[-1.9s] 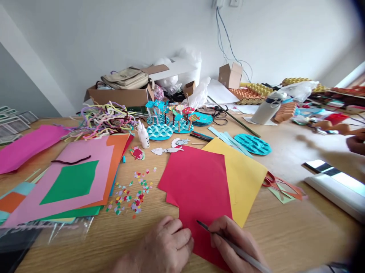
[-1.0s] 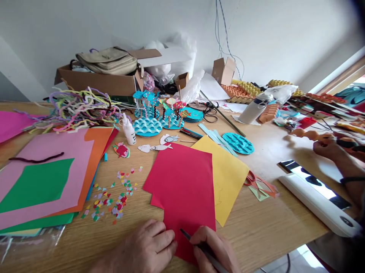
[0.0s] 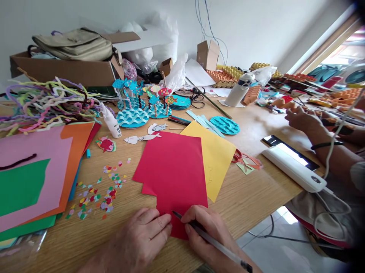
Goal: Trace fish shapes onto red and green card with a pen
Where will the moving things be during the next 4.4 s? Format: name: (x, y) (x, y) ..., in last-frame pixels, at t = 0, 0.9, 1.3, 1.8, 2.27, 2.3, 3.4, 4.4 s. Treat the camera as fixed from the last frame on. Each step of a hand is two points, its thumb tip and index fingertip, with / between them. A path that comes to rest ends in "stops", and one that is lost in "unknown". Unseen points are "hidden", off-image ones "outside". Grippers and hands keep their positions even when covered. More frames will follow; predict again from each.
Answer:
pen with clear barrel: (211, 240) (210, 244) (211, 243) (212, 244) (213, 244) (213, 244) (214, 243) (226, 242)
left hand: (165, 236)/(174, 226) (162, 236)/(175, 224) (163, 236)/(175, 225) (164, 236)/(175, 225) (165, 235)/(175, 224) (164, 235)/(175, 224) (165, 234)/(176, 225) (154, 227)/(175, 225)
right hand: (192, 226)/(184, 229) (191, 226)/(183, 230) (191, 225)/(184, 229) (194, 226)/(186, 229) (194, 225)/(186, 229) (194, 225)/(186, 229) (194, 225)/(188, 227) (200, 222)/(197, 228)

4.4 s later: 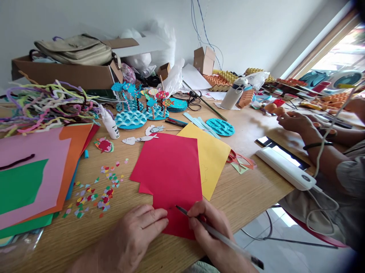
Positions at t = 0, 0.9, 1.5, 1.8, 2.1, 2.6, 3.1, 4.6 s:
pen with clear barrel: (218, 236) (205, 253) (203, 253) (206, 253) (208, 254) (207, 254) (205, 255) (208, 255)
left hand: (149, 224)/(170, 222) (150, 233)/(163, 237) (152, 234)/(163, 236) (154, 239)/(163, 237) (154, 239)/(163, 235) (152, 237)/(164, 232) (153, 237)/(164, 234) (151, 236)/(164, 237)
right hand: (194, 218)/(190, 224) (184, 239)/(179, 246) (185, 239)/(177, 246) (186, 242)/(179, 247) (188, 241)/(182, 245) (186, 242)/(181, 249) (185, 241)/(179, 248) (188, 243)/(182, 249)

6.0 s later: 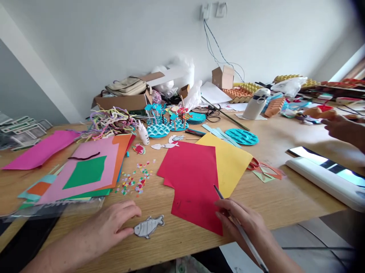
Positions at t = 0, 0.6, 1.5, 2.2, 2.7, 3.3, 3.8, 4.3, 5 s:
pen with clear barrel: (240, 227) (207, 160) (222, 156) (207, 165) (209, 166) (209, 166) (229, 167) (244, 213) (229, 214)
long white paper fish template: (148, 226) (153, 225) (159, 155) (156, 155) (160, 154) stops
wide white paper fish template: (157, 146) (157, 146) (157, 146) (157, 146) (158, 147) (157, 147) (197, 165) (218, 214) (213, 217)
left hand: (127, 226)/(139, 221) (141, 238)/(152, 224) (155, 156)/(159, 155) (160, 155)/(158, 156) (161, 150)/(161, 146) (163, 144)/(162, 142) (192, 161)/(191, 159) (196, 203)/(202, 207) (204, 233)/(208, 232)
right hand: (219, 209)/(214, 208) (201, 152)/(197, 152) (215, 149)/(210, 149) (201, 157)/(195, 158) (202, 157)/(196, 159) (202, 158)/(196, 159) (207, 162)/(207, 159) (220, 201)/(221, 204) (217, 204)/(214, 204)

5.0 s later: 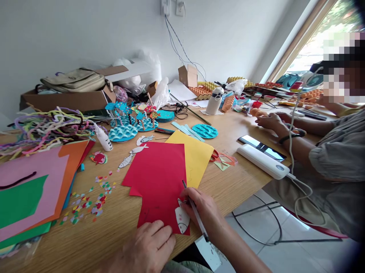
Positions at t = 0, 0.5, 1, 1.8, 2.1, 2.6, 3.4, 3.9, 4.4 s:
pen with clear barrel: (196, 211) (194, 211) (193, 210) (206, 188) (188, 168) (177, 154) (176, 161) (174, 164) (179, 151)
wide white paper fish template: (182, 218) (181, 217) (181, 217) (175, 200) (148, 175) (127, 158) (124, 152) stops
left hand: (169, 245)/(176, 238) (178, 261)/(181, 232) (180, 263)/(182, 230) (159, 220)/(172, 201) (144, 175)/(149, 176) (127, 161)/(127, 157) (133, 146)/(133, 142) unknown
right hand: (185, 203)/(183, 204) (185, 203)/(180, 200) (185, 203)/(180, 199) (181, 187)/(185, 184) (168, 166)/(170, 162) (168, 149)/(166, 151) (168, 153)/(165, 156) (167, 156)/(163, 160) (168, 147)/(168, 147)

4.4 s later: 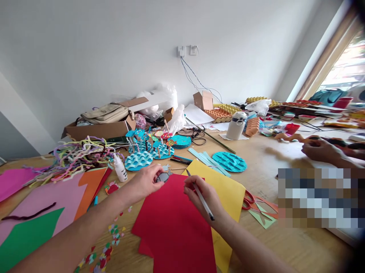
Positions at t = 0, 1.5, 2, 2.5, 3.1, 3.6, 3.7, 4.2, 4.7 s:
pen with clear barrel: (200, 195) (201, 197) (200, 200) (200, 199) (219, 223) outside outside outside outside
striped white paper fish template: (166, 168) (166, 168) (168, 167) (172, 184) (186, 247) outside outside outside outside
right hand: (186, 189)/(186, 188) (185, 189)/(186, 189) (187, 191)/(185, 192) (188, 188)/(186, 190) (189, 220)/(194, 213) outside outside outside outside

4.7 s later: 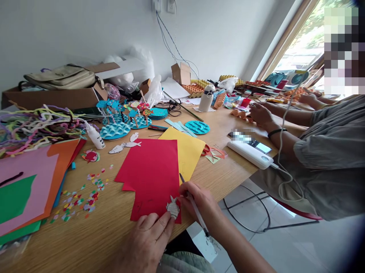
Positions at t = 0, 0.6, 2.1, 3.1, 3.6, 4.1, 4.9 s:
pen with clear barrel: (194, 206) (193, 215) (198, 205) (190, 194) (192, 200) (188, 207) (184, 176)
round blue-grey paper fish template: hidden (143, 233) (174, 210) (145, 172) (128, 139) hidden hidden
left hand: (164, 234)/(175, 218) (137, 223)/(165, 214) (148, 215)/(162, 218) (139, 173)/(144, 173) (137, 141)/(137, 138) (161, 236)/(169, 224) (135, 236)/(151, 223)
right hand: (183, 198)/(181, 199) (178, 208)/(178, 209) (181, 199)/(180, 199) (174, 183)/(173, 186) (181, 190)/(178, 193) (178, 201)/(175, 202) (176, 171)/(172, 171)

